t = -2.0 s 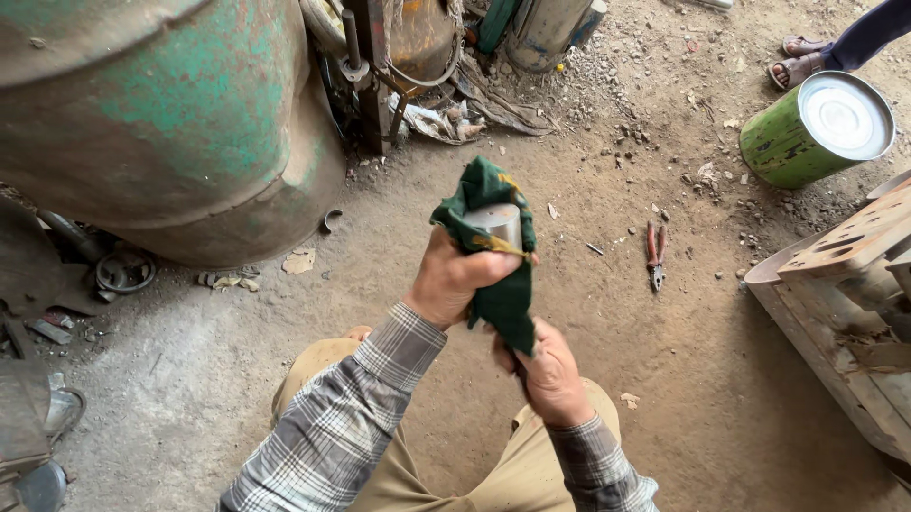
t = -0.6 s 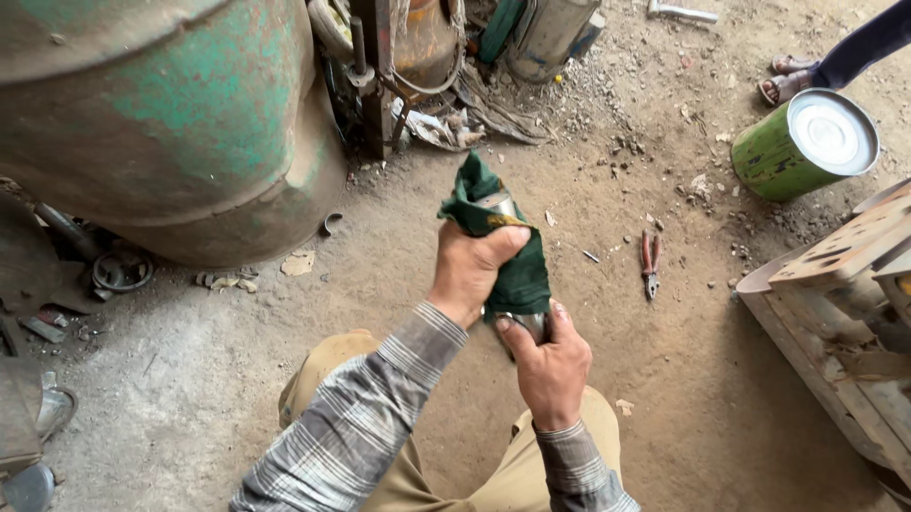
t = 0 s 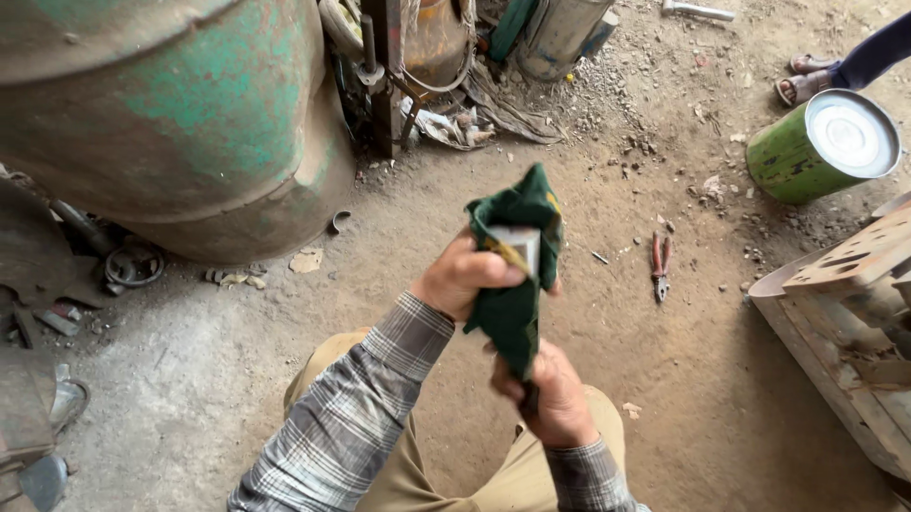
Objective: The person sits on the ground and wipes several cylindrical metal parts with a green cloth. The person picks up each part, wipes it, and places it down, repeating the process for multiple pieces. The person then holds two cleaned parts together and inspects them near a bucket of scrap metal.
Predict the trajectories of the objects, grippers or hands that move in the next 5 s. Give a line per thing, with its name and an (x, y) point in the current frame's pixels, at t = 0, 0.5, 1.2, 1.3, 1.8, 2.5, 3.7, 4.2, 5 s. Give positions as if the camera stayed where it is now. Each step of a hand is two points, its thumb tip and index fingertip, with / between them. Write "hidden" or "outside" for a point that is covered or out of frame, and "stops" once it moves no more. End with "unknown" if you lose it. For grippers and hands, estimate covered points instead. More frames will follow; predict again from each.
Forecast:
green cloth: (512, 263) (534, 288) (521, 351) (522, 352) (513, 349) (495, 269) (547, 344) (547, 391) (541, 263)
long steel cylinder with flat tongue: (518, 292) (534, 260) (546, 315) (546, 316) (531, 306) (486, 250) (567, 326) (599, 364) (665, 246)
left hand: (510, 268)/(550, 230) (560, 284)/(563, 240) (541, 343)/(575, 296) (544, 347)/(576, 303) (530, 337)/(577, 282) (510, 243)/(511, 227) (571, 369)/(575, 327) (574, 424)/(597, 383) (555, 273)/(565, 265)
right hand: (537, 355)/(501, 353) (529, 318)/(543, 314) (595, 237)/(582, 229) (599, 240)/(591, 232) (598, 281)/(601, 264) (411, 384)/(389, 376) (596, 295)/(613, 241) (661, 315)/(673, 267) (763, 284)/(746, 276)

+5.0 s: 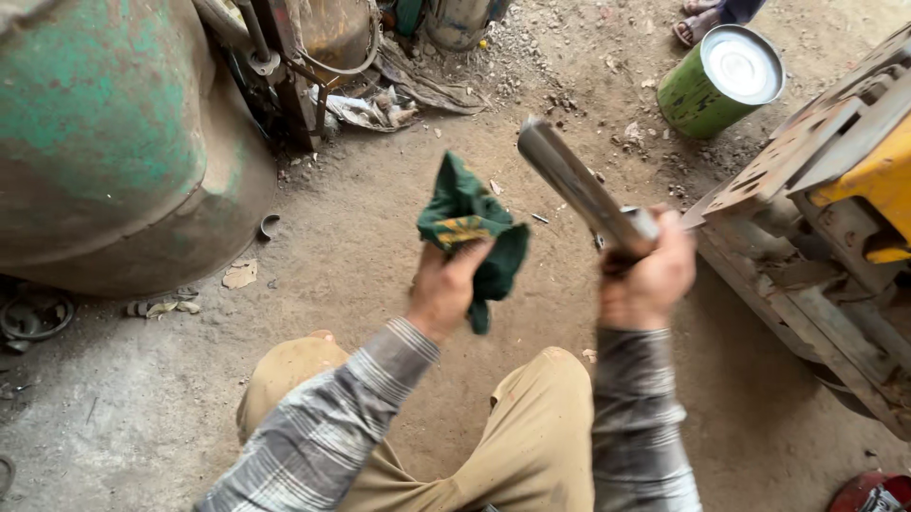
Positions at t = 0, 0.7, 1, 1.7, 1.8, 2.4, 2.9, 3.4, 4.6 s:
green cloth: (471, 230) (423, 165) (430, 173) (445, 174) (469, 195) (394, 141) (412, 273) (401, 330) (401, 330)
long steel cylinder with flat tongue: (587, 192) (451, 218) (456, 222) (473, 242) (480, 224) (508, 316) (547, 299) (540, 325) (625, 380)
short steel cylinder with holes: (399, 286) (399, 286) (399, 286) (399, 286) (399, 286) (399, 286) (399, 286) (399, 286) (504, 243)
left hand: (484, 239)/(493, 228) (433, 160)/(444, 168) (440, 168)/(445, 164) (450, 174)/(462, 169) (468, 185)/(479, 180) (401, 140)/(401, 142) (425, 259)/(383, 200) (384, 336)/(378, 313) (478, 306)/(477, 298)
right hand: (678, 213)/(662, 208) (485, 278)/(522, 248) (462, 286)/(512, 232) (478, 303)/(514, 253) (481, 296)/(519, 244) (559, 371)/(529, 334) (593, 353)/(565, 333) (568, 355)/(573, 335) (679, 404)/(704, 374)

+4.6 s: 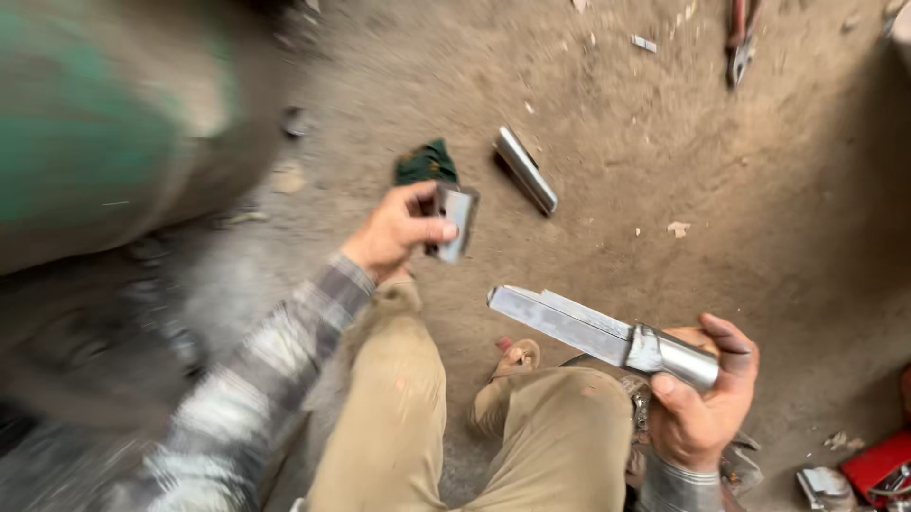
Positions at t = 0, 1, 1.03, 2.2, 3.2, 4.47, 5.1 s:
long steel cylinder with flat tongue: (605, 336) outside outside (369, 468) (435, 152) (435, 152) hidden
short steel cylinder with holes: (451, 222) outside outside outside (407, 249) (173, 458) outside
long slotted steel cylinder with slanted end: (525, 171) (525, 171) (525, 171) (525, 171) (506, 115) (346, 365) (200, 480)
left hand: (449, 233)/(453, 205) outside outside outside (398, 250)/(412, 237) (180, 497)/(140, 417) outside
right hand: (654, 377)/(700, 326) outside outside outside/(363, 452) (498, 157)/(513, 132) (350, 423)/(298, 372) outside

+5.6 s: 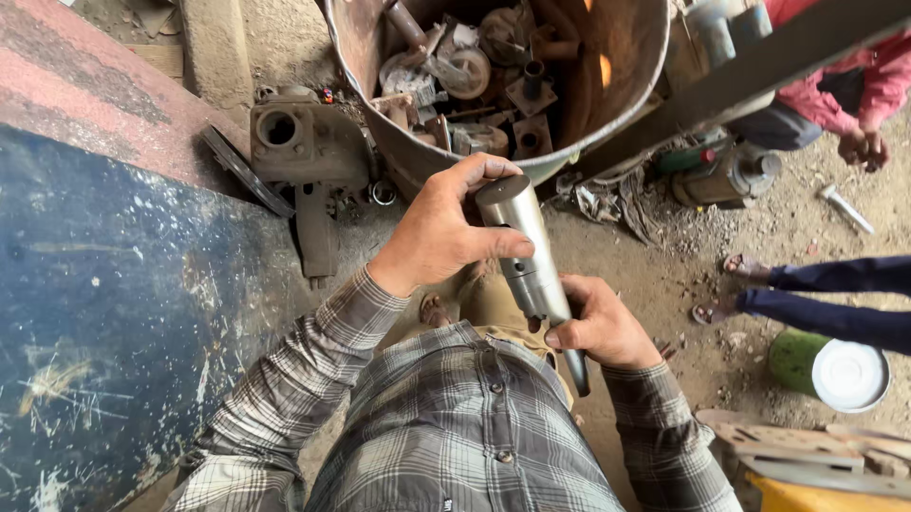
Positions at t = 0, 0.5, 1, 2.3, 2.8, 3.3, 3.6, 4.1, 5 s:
short steel cylinder with holes: (512, 220) (517, 136) (511, 51) (510, 23) (479, 21) (487, 8) (489, 12) (498, 5) (443, 7)
long slotted steel cylinder with slanted end: (551, 313) (549, 254) (527, 182) (525, 163) (518, 165) (524, 148) (524, 146) (511, 153) (476, 137)
left hand: (532, 253)/(525, 181) (537, 158)/(515, 104) (506, 26)/(518, 22) (514, 31)/(540, 25) (476, 17)/(511, 15) (485, 5)/(521, 5) (493, 7)/(519, 13) outside (462, 14)/(471, 10)
right hand: (551, 339)/(531, 300) (562, 267)/(527, 248) (541, 164)/(493, 170) (541, 141)/(494, 151) (512, 192)/(511, 164) (516, 165)/(512, 147) (520, 158)/(510, 150) (526, 124)/(498, 128) (486, 170)/(477, 157)

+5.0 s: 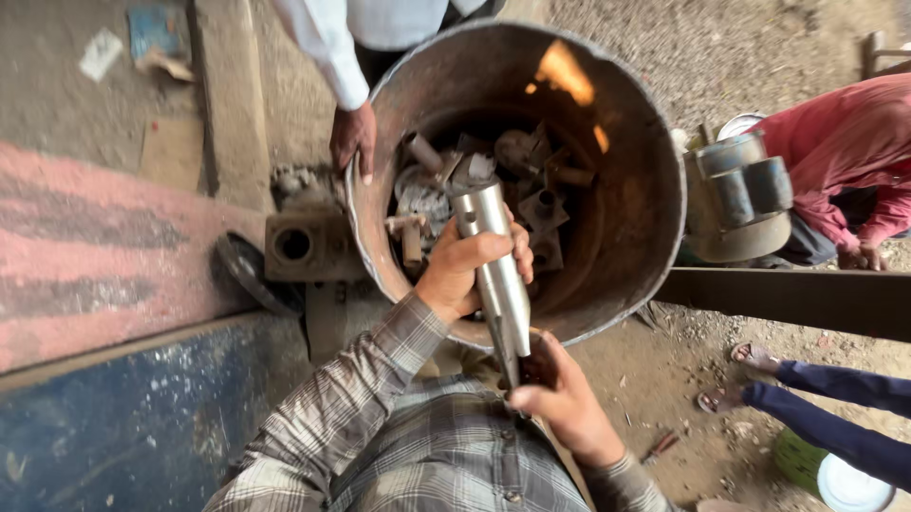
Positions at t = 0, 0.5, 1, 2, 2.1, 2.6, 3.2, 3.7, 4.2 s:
short steel cylinder with holes: (483, 223) (480, 229) (481, 218) (487, 219) (485, 214) (484, 215) (487, 230) (482, 247) (448, 246)
left hand: (504, 242)/(510, 218) (484, 228)/(494, 220) (495, 224)/(496, 217) (499, 224)/(501, 214) (497, 224)/(499, 213) (494, 224)/(498, 211) (491, 249)/(511, 223) (481, 302)/(522, 262) (499, 305)/(497, 262)
right hand: (520, 378)/(508, 341) (513, 376)/(505, 335) (513, 364)/(497, 339) (491, 377)/(514, 323) (491, 377)/(514, 323) (495, 374)/(515, 324) (535, 339)/(488, 332) (494, 366)/(523, 315) (470, 363)/(501, 304)

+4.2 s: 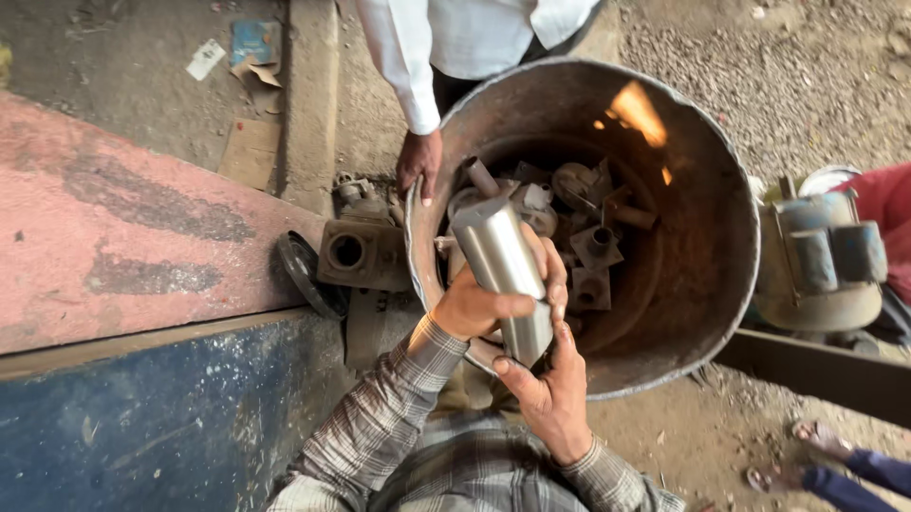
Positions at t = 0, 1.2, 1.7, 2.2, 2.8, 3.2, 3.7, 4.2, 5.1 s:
short steel cylinder with holes: (497, 247) (472, 282) (479, 279) (552, 264) (569, 266) (569, 266) (561, 261) (536, 252) (539, 282)
long slotted steel cylinder with slanted end: (525, 330) (501, 362) (501, 354) (524, 360) (537, 364) (537, 362) (536, 357) (529, 350) (527, 362)
left hand: (538, 309)/(541, 269) (470, 317)/(504, 289) (469, 315)/(510, 290) (572, 287)/(564, 264) (593, 290)/(565, 267) (593, 294)/(568, 268) (577, 282)/(574, 261) (527, 273)/(558, 269) (532, 285)/(561, 288)
right hand: (499, 363)/(535, 312) (512, 378)/(538, 309) (491, 374)/(515, 313) (612, 296)/(575, 261) (597, 268)/(556, 251) (603, 265)/(566, 249) (622, 275)/(618, 227) (561, 353)/(559, 273) (566, 341)/(569, 276)

